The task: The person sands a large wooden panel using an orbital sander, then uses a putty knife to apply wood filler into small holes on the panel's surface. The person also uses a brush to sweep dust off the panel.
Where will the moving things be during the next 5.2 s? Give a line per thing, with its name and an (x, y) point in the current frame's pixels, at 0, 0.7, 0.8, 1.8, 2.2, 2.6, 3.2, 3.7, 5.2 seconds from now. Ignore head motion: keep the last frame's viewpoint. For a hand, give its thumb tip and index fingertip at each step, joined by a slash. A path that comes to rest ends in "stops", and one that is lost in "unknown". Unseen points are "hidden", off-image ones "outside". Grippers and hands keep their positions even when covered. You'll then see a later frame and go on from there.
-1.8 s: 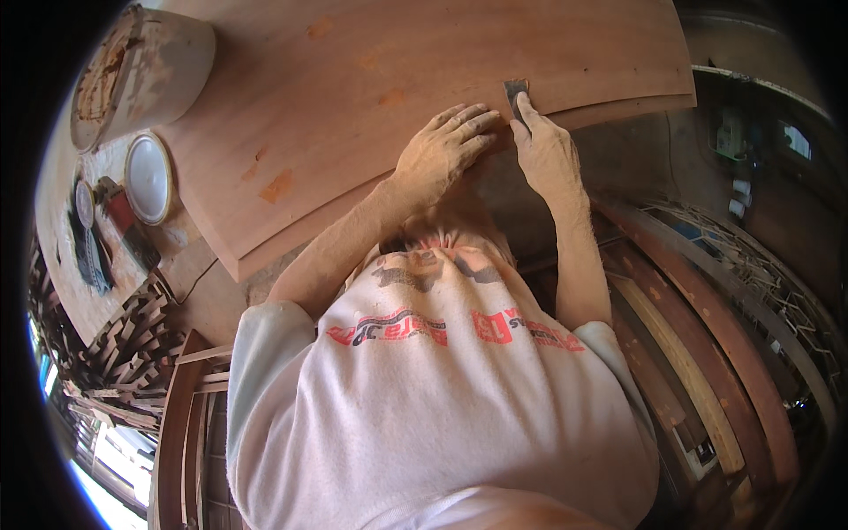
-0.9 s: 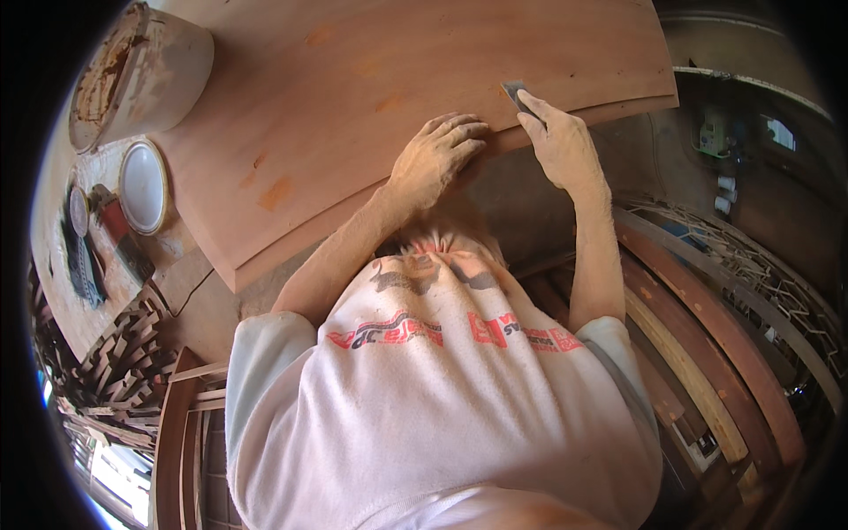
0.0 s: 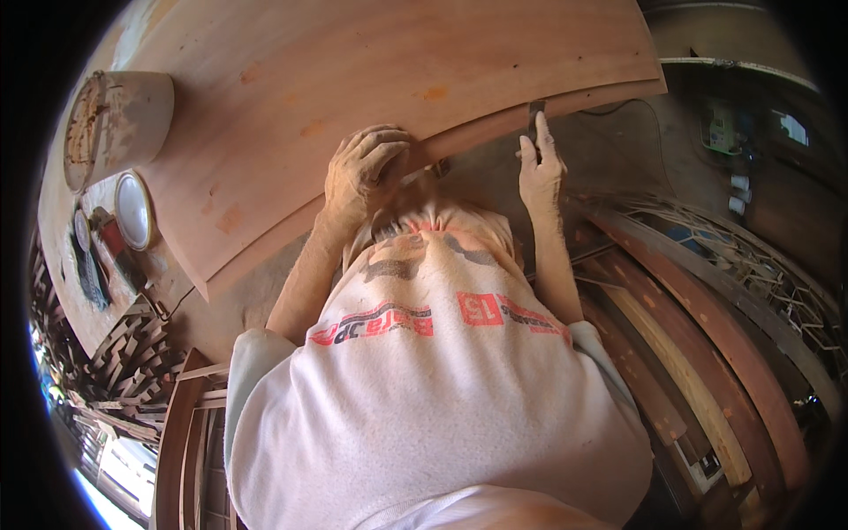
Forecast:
small metal putty knife: (535, 119) (521, 141) (513, 137) (520, 80) (535, 101) (552, 142) (595, 74) (587, 64) (574, 143)
left hand: (401, 155)/(404, 147) (397, 148)/(398, 144) (398, 149)/(399, 145) (398, 145)/(397, 140) (397, 146)/(395, 142) (396, 144)/(394, 141) (393, 143)/(394, 138) (390, 142)/(390, 140) (379, 142)/(380, 142)
right hand: (520, 142)/(535, 115) (526, 158)/(518, 164) (521, 155)/(512, 159) (540, 102)/(536, 83) (555, 118)/(546, 102) (572, 158)/(559, 148) (602, 92)/(595, 77) (596, 82)/(595, 68) (570, 160)/(571, 149)

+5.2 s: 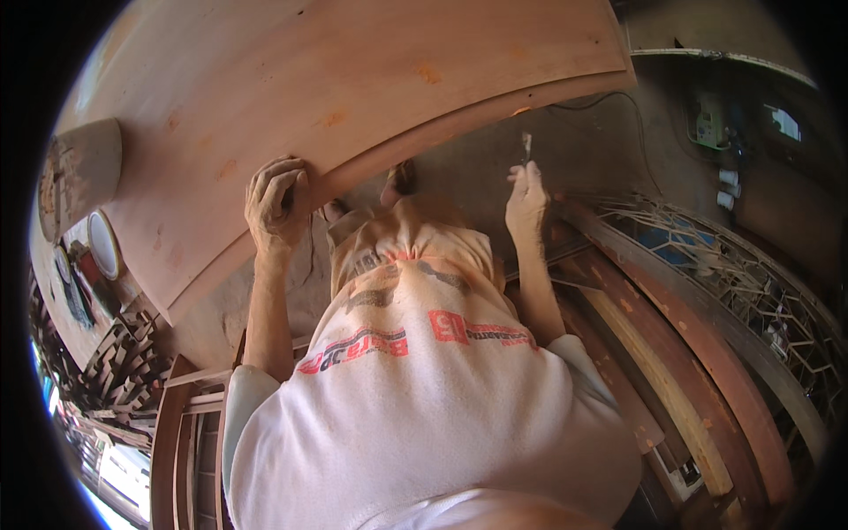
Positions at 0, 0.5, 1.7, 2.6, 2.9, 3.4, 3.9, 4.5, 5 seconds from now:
small metal putty knife: (527, 150) (530, 126) (537, 113) (539, 108) (527, 109) (539, 117) (526, 53) (531, 82) (556, 71)
right hand: (522, 169)/(523, 156) (530, 141)/(522, 152) (529, 132)/(539, 118) (541, 134)/(544, 113) (540, 136)/(543, 116) (552, 133)/(552, 114) (538, 69)/(539, 53) (546, 93)/(543, 77) (573, 91)/(570, 79)

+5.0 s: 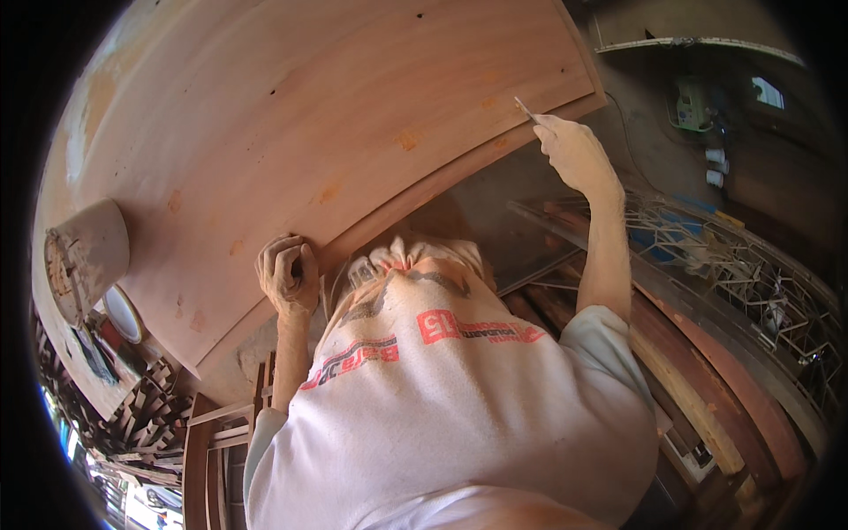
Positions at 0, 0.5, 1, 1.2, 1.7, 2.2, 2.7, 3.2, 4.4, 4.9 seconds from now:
small metal putty knife: (526, 110) (554, 124) (586, 120) (573, 114) (568, 107) (571, 119) (553, 135) (567, 82) (563, 84) (558, 83)
left hand: (304, 245)/(302, 248) (287, 232)/(284, 238) (281, 223)/(279, 230) (288, 222)/(279, 228) (293, 223)/(283, 231) (284, 223)/(277, 229) (284, 226)/(278, 232) (285, 225)/(278, 231) stops
right hand: (543, 129)/(540, 115) (549, 149)/(556, 127) (582, 143)/(571, 141) (575, 129)/(565, 132) (571, 123)/(563, 126) (571, 134)/(570, 132) (555, 151)/(555, 147) (576, 99)/(579, 88) (567, 110)/(571, 90) (565, 106)/(562, 87)

